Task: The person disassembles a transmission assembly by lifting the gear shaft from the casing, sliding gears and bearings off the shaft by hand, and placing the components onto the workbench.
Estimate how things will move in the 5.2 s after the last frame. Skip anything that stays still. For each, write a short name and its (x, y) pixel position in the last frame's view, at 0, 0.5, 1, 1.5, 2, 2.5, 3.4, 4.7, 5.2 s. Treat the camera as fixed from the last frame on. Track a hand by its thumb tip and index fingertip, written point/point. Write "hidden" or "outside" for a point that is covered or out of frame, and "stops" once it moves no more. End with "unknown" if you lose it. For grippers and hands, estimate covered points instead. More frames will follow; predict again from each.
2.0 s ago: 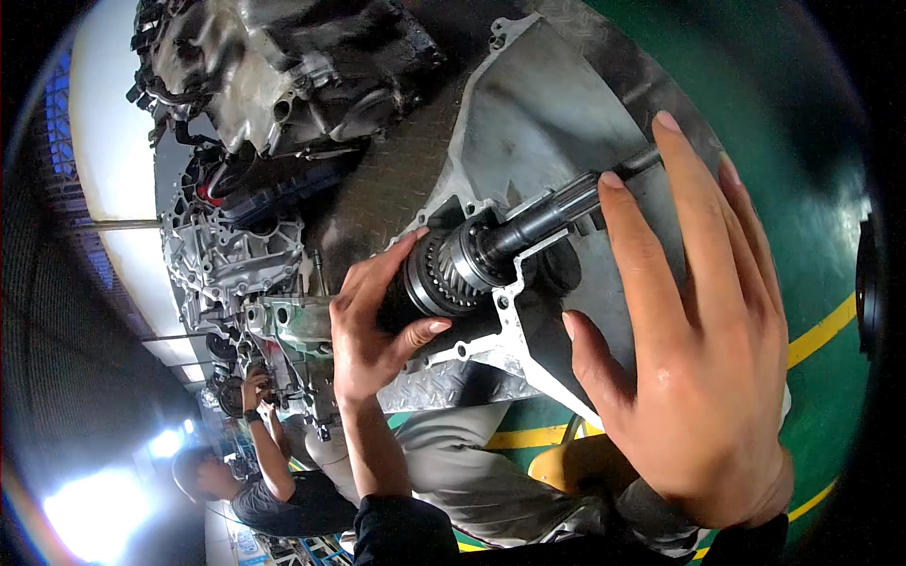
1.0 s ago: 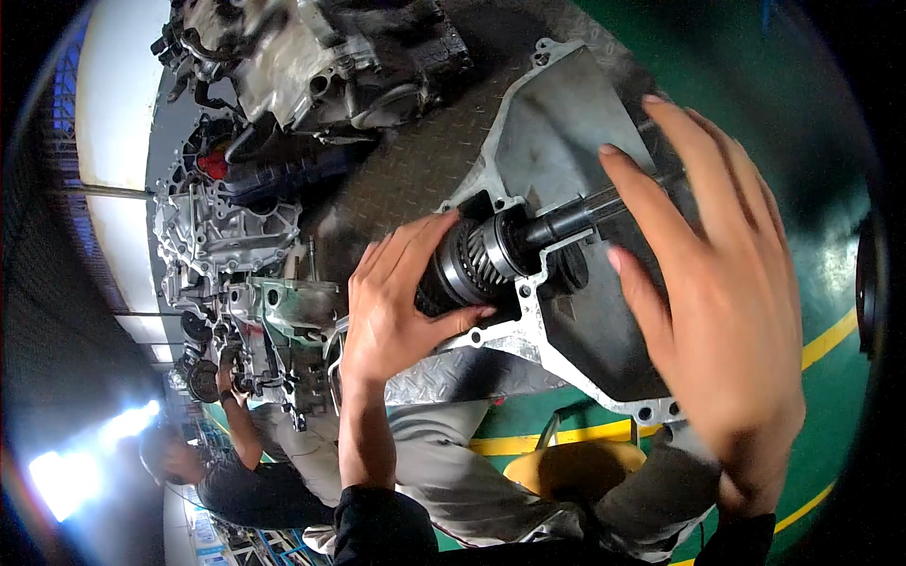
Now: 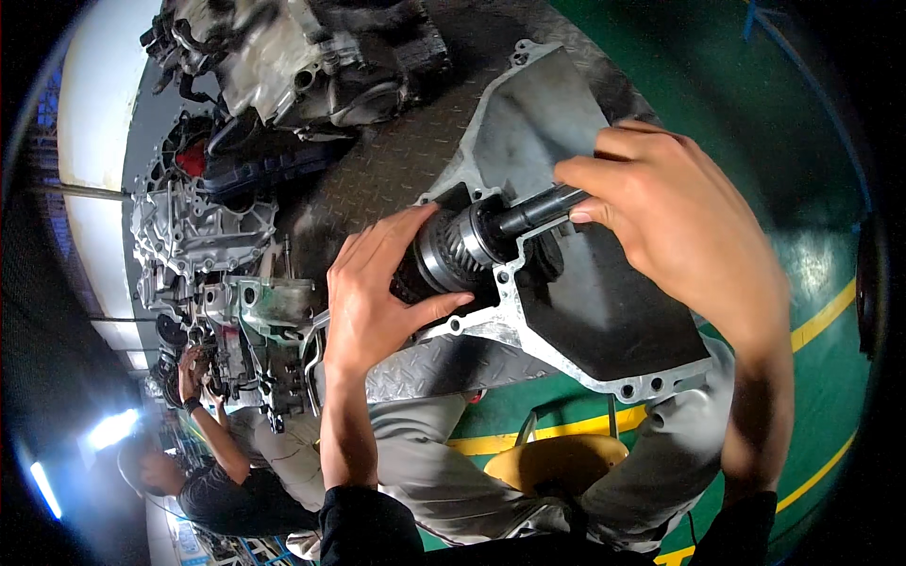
large toothed steel gear: hidden hidden hidden (376, 289) (394, 276) (396, 275) (407, 266) (396, 277) (399, 274)
steel synchronizer hub with sleeve: hidden hidden hidden (394, 282) (411, 267) (413, 265) (422, 258) (414, 267) (416, 265)
left hand: (464, 298)/(430, 209) (463, 299)/(429, 208) (461, 299)/(427, 207) (349, 271)/(356, 290) (364, 263)/(368, 292) (370, 263)/(371, 292) (372, 258)/(375, 284) (342, 291)/(353, 300) (342, 279)/(351, 299)
right hand: (597, 209)/(587, 178) (594, 217)/(585, 187) (591, 213)/(572, 171) (580, 192)/(564, 164) (587, 177)/(593, 170) (593, 181)/(604, 173) (620, 193)/(613, 156) (611, 181)/(610, 161) (605, 170)/(619, 168)

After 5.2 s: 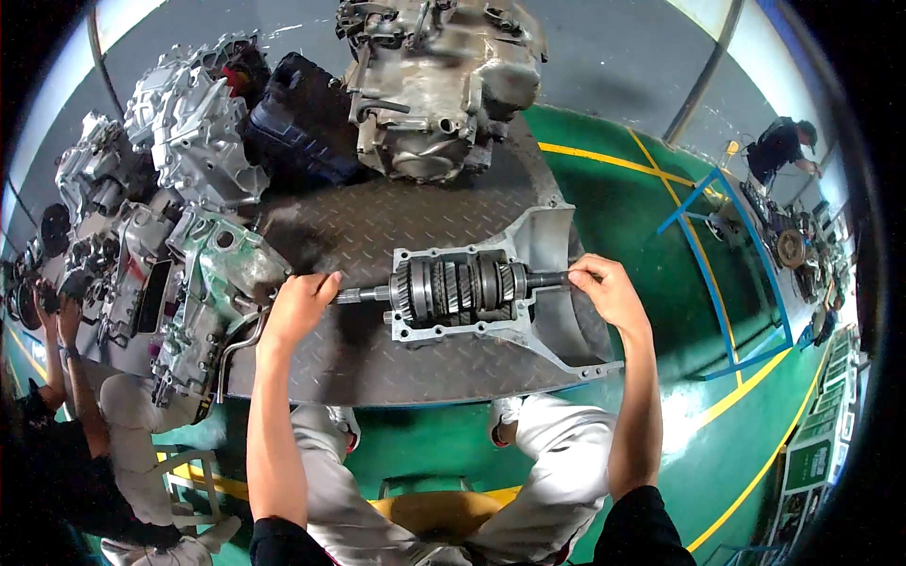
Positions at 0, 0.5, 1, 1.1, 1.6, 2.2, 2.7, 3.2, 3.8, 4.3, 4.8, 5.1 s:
splined steel gear shaft: (447, 287) (443, 287) (432, 286) (441, 285) (429, 281) (432, 285) (443, 283) (427, 285) (445, 288) (451, 286) (442, 289) (451, 286)
left hand: (337, 275)/(322, 298) (333, 276)/(319, 298) (313, 277)/(304, 292) (320, 275)/(310, 288) (309, 267)/(295, 285) (318, 275)/(305, 291) (342, 279)/(333, 262) (321, 272)/(311, 271) (333, 276)/(316, 305) (364, 307)/(348, 287) (366, 299)/(364, 287) (360, 303)/(354, 286)
right hand: (569, 277)/(572, 279) (568, 280)/(573, 275) (550, 293)/(556, 267) (555, 294)/(561, 266) (543, 275)/(546, 255) (551, 291)/(557, 273) (554, 295)/(557, 280) (543, 271)/(548, 274) (571, 271)/(572, 272) (577, 286)/(578, 268) (573, 261)/(570, 258) (577, 284)/(573, 268)

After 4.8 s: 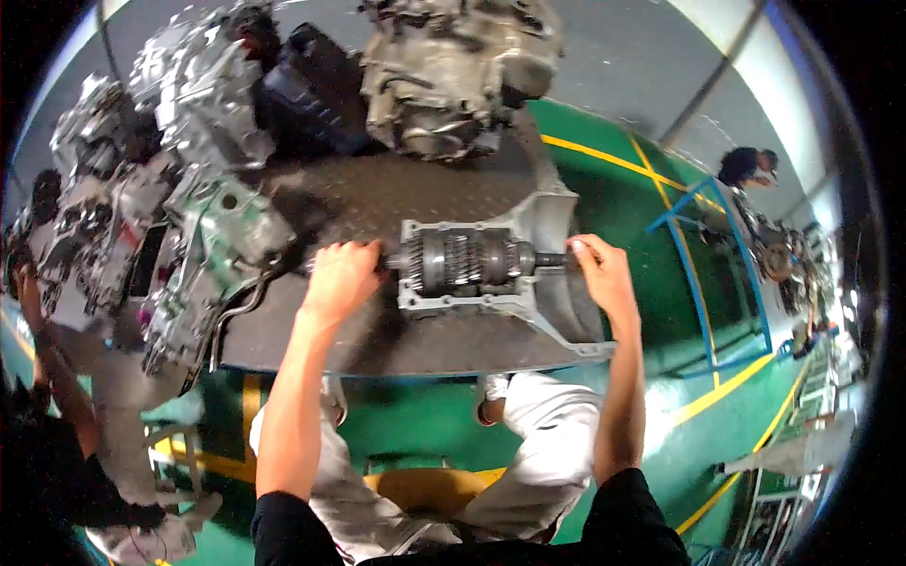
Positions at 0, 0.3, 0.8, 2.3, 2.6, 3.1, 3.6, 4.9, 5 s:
splined steel gear shaft: (450, 262) (460, 259) (460, 263) (219, 259) (246, 237) (279, 235) (300, 226) (312, 231) (311, 233)
small steel ball bearing: hidden hidden hidden (181, 216) (229, 214) (267, 205) (295, 200) stops
large toothed steel gear: (413, 262) (416, 260) (418, 263) (199, 242) (238, 229) (272, 226) (299, 222) (314, 224) (312, 224)
thin dark synchronizer ring: hidden hidden hidden hidden hidden (340, 303) (340, 299) (343, 347) (343, 347)
steel synchronizer hub with sleeve: (433, 262) (435, 260) (435, 263) (225, 271) (253, 249) (284, 248) (305, 248) (317, 264) (316, 264)
left hand: (374, 267)/(372, 255) (367, 270)/(362, 253) (313, 234)/(318, 261) unknown
right hand: (577, 247)/(574, 244) (580, 269)/(577, 253) (568, 273)/(572, 267) (311, 341)/(322, 338) (308, 315)/(318, 318) (317, 308)/(316, 300) (316, 304)/(317, 286) (328, 316)/(346, 248) (324, 313)/(340, 243)

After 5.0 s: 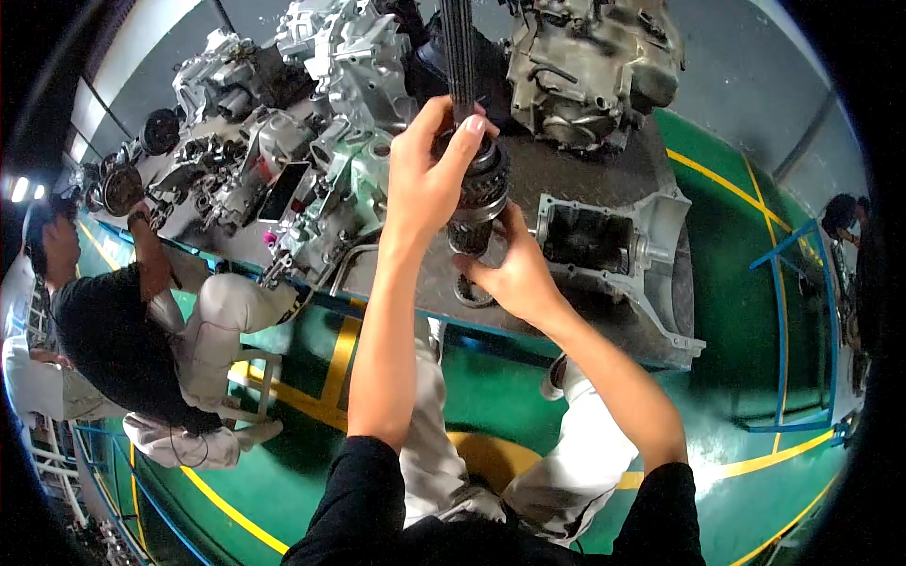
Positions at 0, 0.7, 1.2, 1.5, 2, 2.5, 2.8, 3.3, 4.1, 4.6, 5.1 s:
small steel ball bearing: (474, 150) (466, 163) (473, 139) outside (515, 114) (511, 102) (508, 93) (505, 69) (498, 30) (471, 4) (470, 3)
large toothed steel gear: (481, 170) (464, 178) (470, 184) (468, 180) (466, 180) (460, 181) (469, 182) (470, 181) (476, 183) stops
left hand: (485, 121)/(482, 119) (484, 213)/(450, 129) (504, 221)/(466, 141) (500, 215)/(464, 140) (496, 214)/(460, 143) (491, 215)/(456, 144) (498, 214)/(462, 141) (498, 220)/(464, 143) (508, 222)/(471, 146) (507, 218)/(471, 141) (510, 217)/(470, 138)
right hand: (463, 256)/(488, 199) (491, 221)/(531, 122) (464, 174)/(482, 119) outside (532, 84)/(498, 110) (492, 125)/(478, 139) (524, 63)/(488, 81) (495, 146)/(499, 163) (534, 5)/(467, 38) outside/(440, 21) (475, 8)/(464, 6)

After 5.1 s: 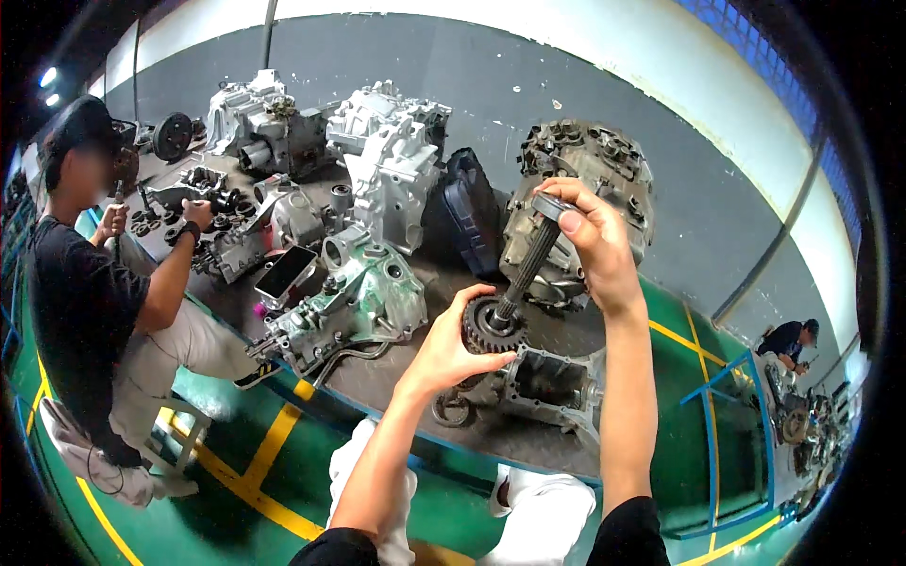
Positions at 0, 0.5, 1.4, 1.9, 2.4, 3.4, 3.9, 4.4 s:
small steel ball bearing: (553, 208) (508, 284) (502, 301) (510, 300) (500, 300) (500, 305) (530, 252) (572, 180)
large toothed steel gear: (493, 324) (487, 320) (492, 313) (501, 309) (492, 310) (492, 314) (520, 261) (562, 188)
left hand: (513, 359)/(492, 292) (508, 358)/(481, 280) (502, 348)/(485, 275) (514, 344)/(489, 275) (504, 348)/(481, 278) (494, 358)/(478, 278) (506, 353)/(480, 279) (505, 355)/(485, 285)
right hand: (562, 220)/(542, 203) (501, 308)/(511, 277) (493, 338)/(505, 294) (513, 335)/(518, 275) (503, 328)/(527, 266) (474, 335)/(497, 285) (500, 275)/(523, 237) (541, 199)/(557, 172)

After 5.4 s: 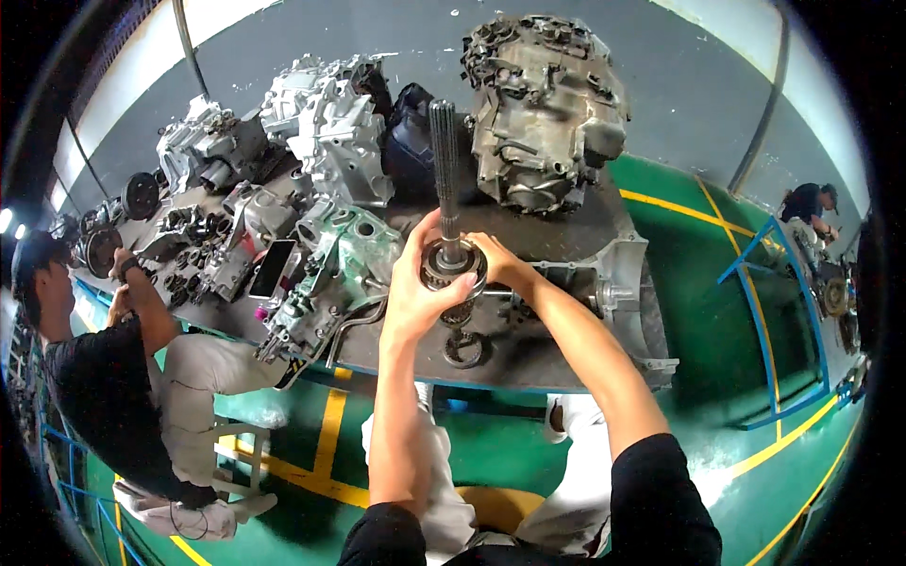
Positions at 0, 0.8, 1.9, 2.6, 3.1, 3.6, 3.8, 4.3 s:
splined steel gear shaft: (452, 263) (466, 258) (463, 256) (484, 255) (479, 259) (485, 252) (490, 248) (492, 244)
steel synchronizer hub with sleeve: (453, 266) (467, 262) (464, 260) (484, 255) (480, 259) (482, 246) (488, 241) (490, 236)
left hand: (492, 276)/(458, 212) (494, 273)/(457, 205) (432, 252)/(442, 214) (498, 292)/(474, 235) (501, 290)/(478, 238) stops
right hand: (469, 264)/(467, 244) (495, 291)/(476, 233) (467, 286)/(472, 231) (487, 273)/(480, 225) (465, 303)/(470, 227) (476, 279)/(472, 214) (480, 274)/(476, 210) (482, 269)/(475, 205)

